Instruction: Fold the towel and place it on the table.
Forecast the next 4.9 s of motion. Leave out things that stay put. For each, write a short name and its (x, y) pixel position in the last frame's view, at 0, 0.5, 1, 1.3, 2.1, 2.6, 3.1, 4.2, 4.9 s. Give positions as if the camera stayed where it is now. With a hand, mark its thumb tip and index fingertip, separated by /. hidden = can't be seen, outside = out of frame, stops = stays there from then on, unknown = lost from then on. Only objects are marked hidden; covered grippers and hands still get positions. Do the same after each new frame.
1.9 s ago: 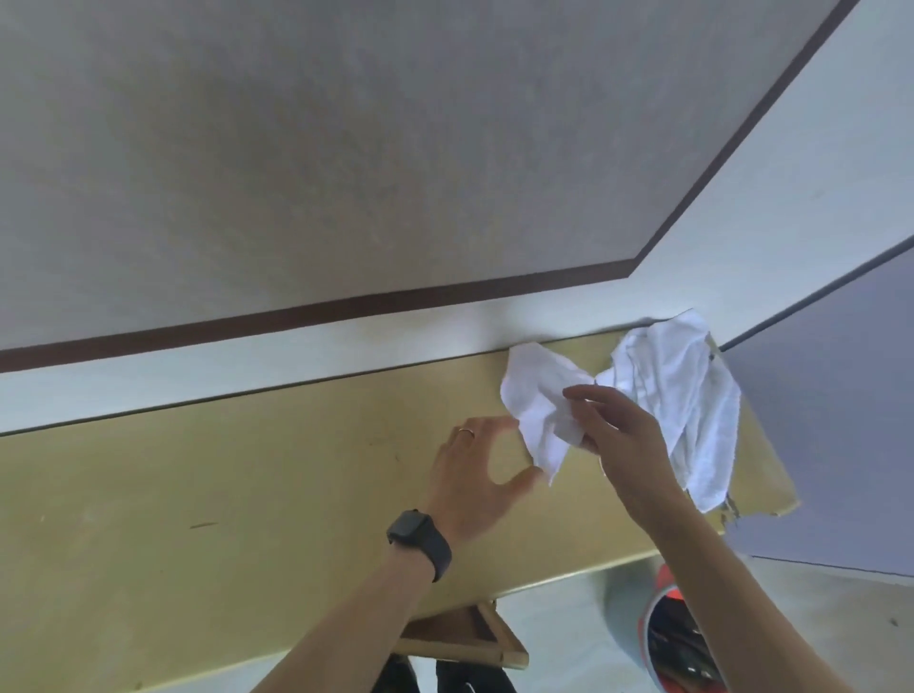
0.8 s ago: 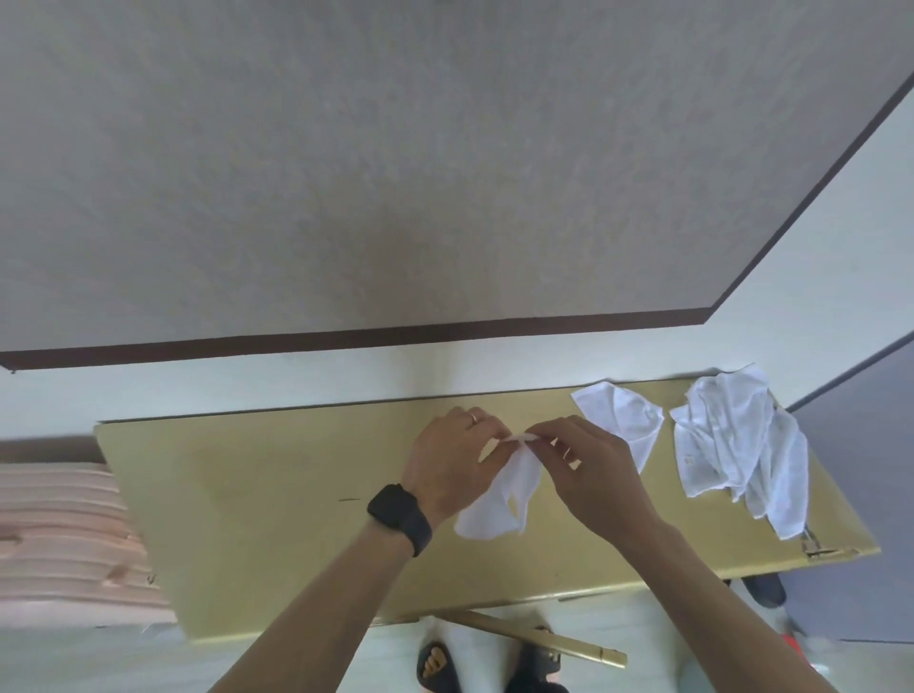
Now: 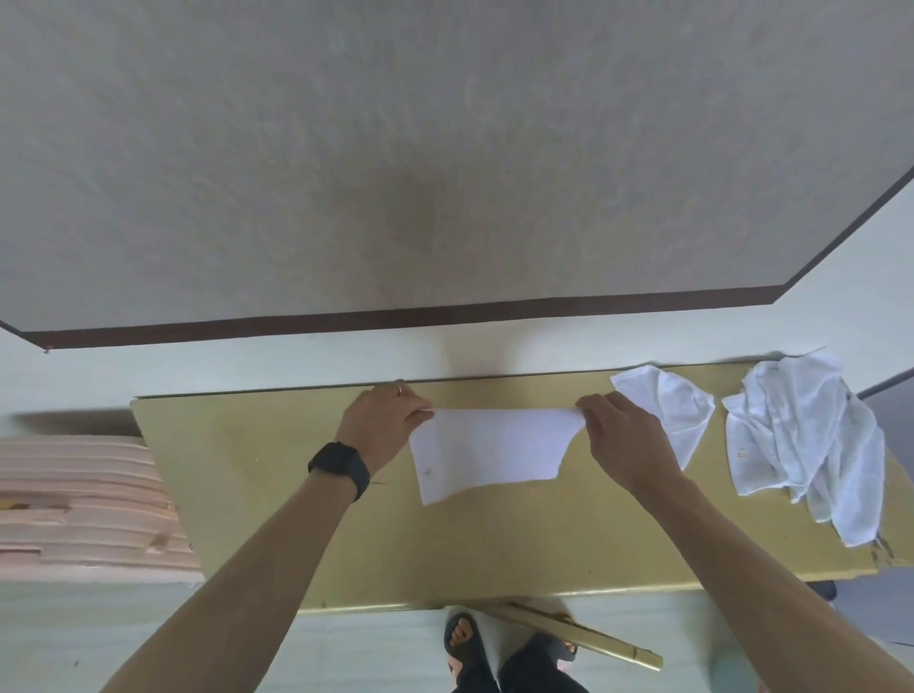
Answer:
small white towel with label: (493, 447) (473, 396) (480, 534) (478, 520) (477, 504) (479, 504) (476, 506) (473, 504) (471, 469)
left hand: (428, 400)/(430, 397) (400, 419)/(401, 426) (416, 612)/(417, 606) (416, 530)/(420, 526) (415, 469)/(417, 470) (441, 477)/(443, 470) (453, 474)/(454, 478) (447, 460)/(451, 468) (420, 503)/(417, 512)
right hand: (593, 414)/(580, 405) (564, 432)/(555, 417) (574, 600)/(561, 601) (555, 543)/(542, 540) (546, 471)/(538, 470) (518, 475)/(514, 464) (508, 474)/(506, 473) (506, 472)/(506, 473) (486, 464)/(488, 440)

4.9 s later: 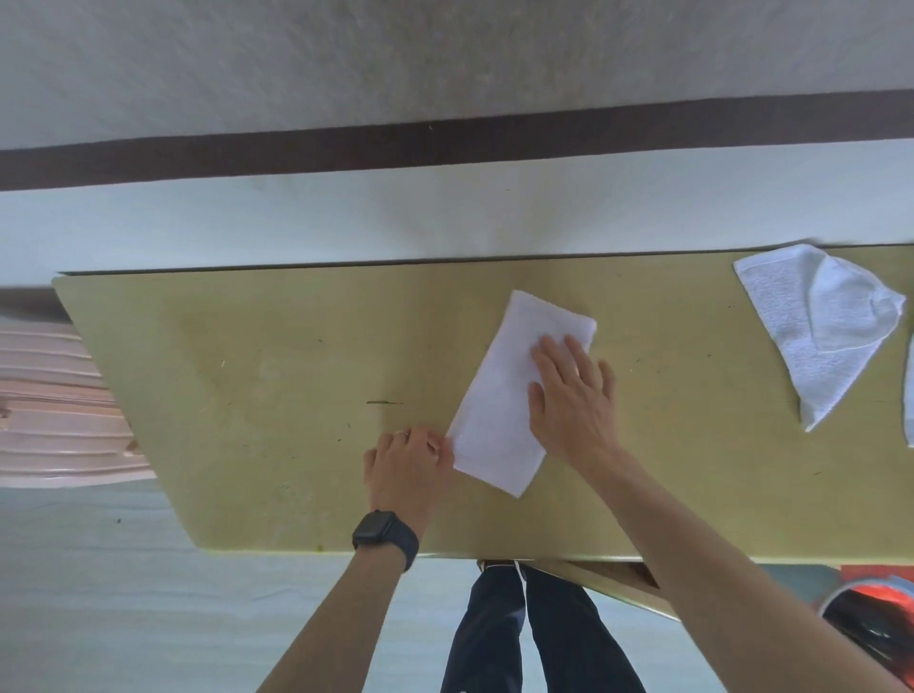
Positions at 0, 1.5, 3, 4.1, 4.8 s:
small white towel with label: (516, 393) (508, 425) (501, 412) (545, 410) hidden
left hand: (442, 436)/(438, 444) (475, 392)/(469, 389) (487, 421)/(477, 372) (491, 394)/(480, 380) unknown
right hand: (538, 388)/(540, 353) (554, 397)/(551, 394) (519, 424)/(535, 378) (606, 407)/(606, 396) unknown

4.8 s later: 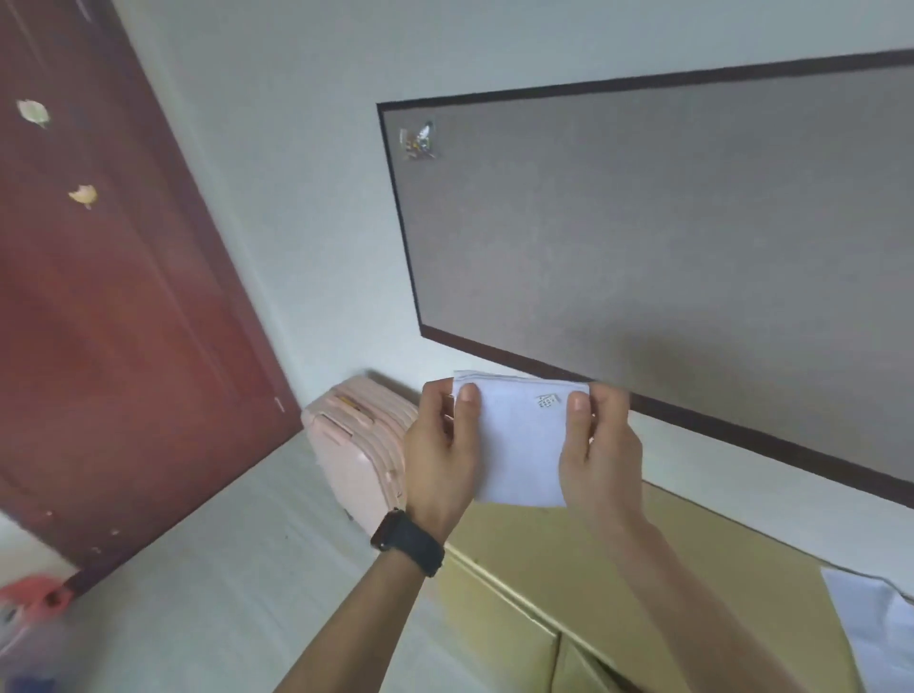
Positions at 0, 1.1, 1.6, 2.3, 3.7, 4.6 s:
small white towel with label: (520, 440) hidden hidden hidden outside outside

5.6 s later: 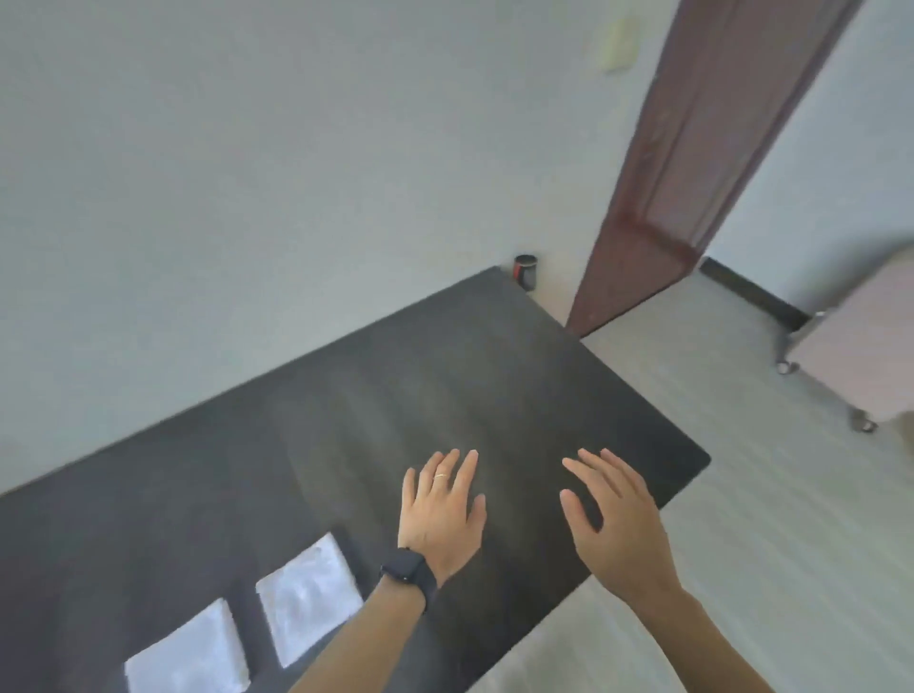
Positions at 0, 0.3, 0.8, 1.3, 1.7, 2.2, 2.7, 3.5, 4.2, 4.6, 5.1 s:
left hand: (480, 493)/(471, 450) outside outside outside outside outside outside outside outside outside outside
right hand: (568, 492)/(565, 465) outside outside outside outside outside outside outside outside outside outside

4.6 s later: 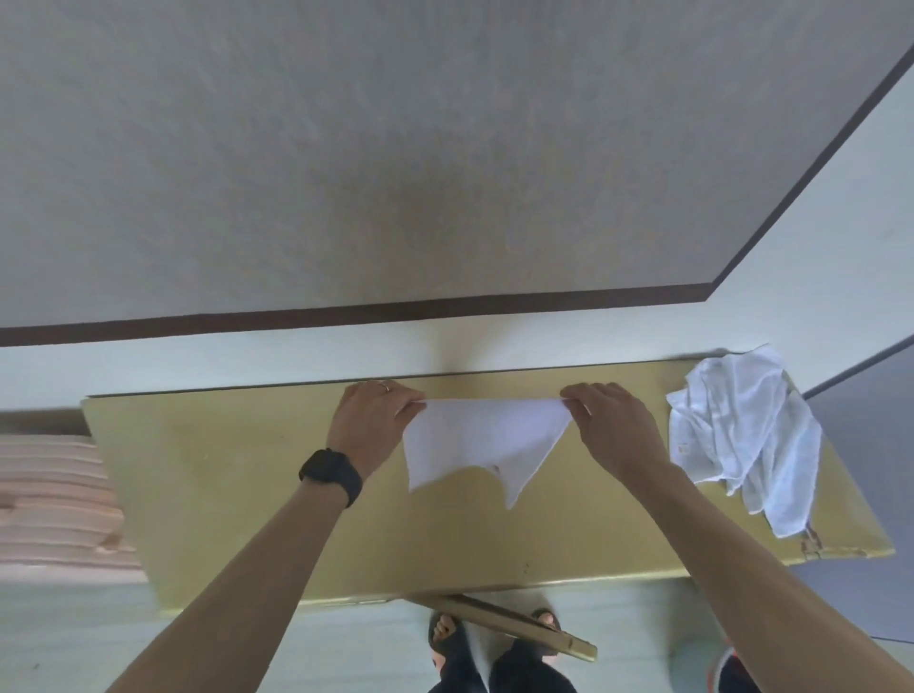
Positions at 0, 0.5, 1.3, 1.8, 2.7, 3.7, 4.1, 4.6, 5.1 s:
small white towel: (484, 440) (467, 418) (465, 515) (462, 511) (451, 496) (457, 515) (453, 494) (454, 480) (452, 477)
left hand: (418, 399)/(418, 399) (402, 453)/(407, 455) (399, 520)/(403, 518) (393, 484)/(399, 480) (395, 509)/(396, 512) (419, 584)/(434, 578) (430, 538)/(436, 534) (425, 450)/(429, 453) (424, 442)/(425, 446)
right hand: (574, 401)/(566, 396) (553, 453)/(547, 447) (533, 502)/(531, 503) (522, 469)/(514, 466) (485, 456)/(485, 445) (496, 595)/(488, 579) (495, 538)/(490, 534) (485, 448)/(482, 451) (482, 443)/(486, 452)

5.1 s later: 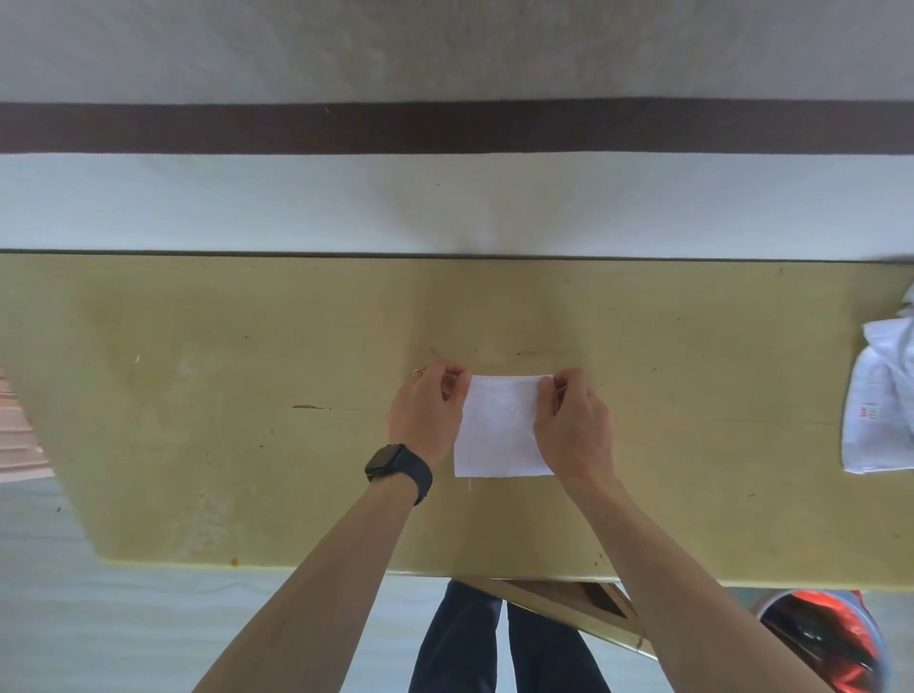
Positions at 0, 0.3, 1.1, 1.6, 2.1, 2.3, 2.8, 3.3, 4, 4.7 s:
small white towel: (503, 426) (501, 425) (514, 431) (564, 405) hidden hidden hidden hidden hidden hidden
left hand: (463, 371)/(463, 374) (464, 367)/(461, 370) (476, 399)/(459, 400) (485, 359)/(485, 369) unknown
right hand: (554, 380)/(557, 392) (556, 378)/(562, 394) (538, 406)/(547, 408) (673, 356)/(652, 370) unknown

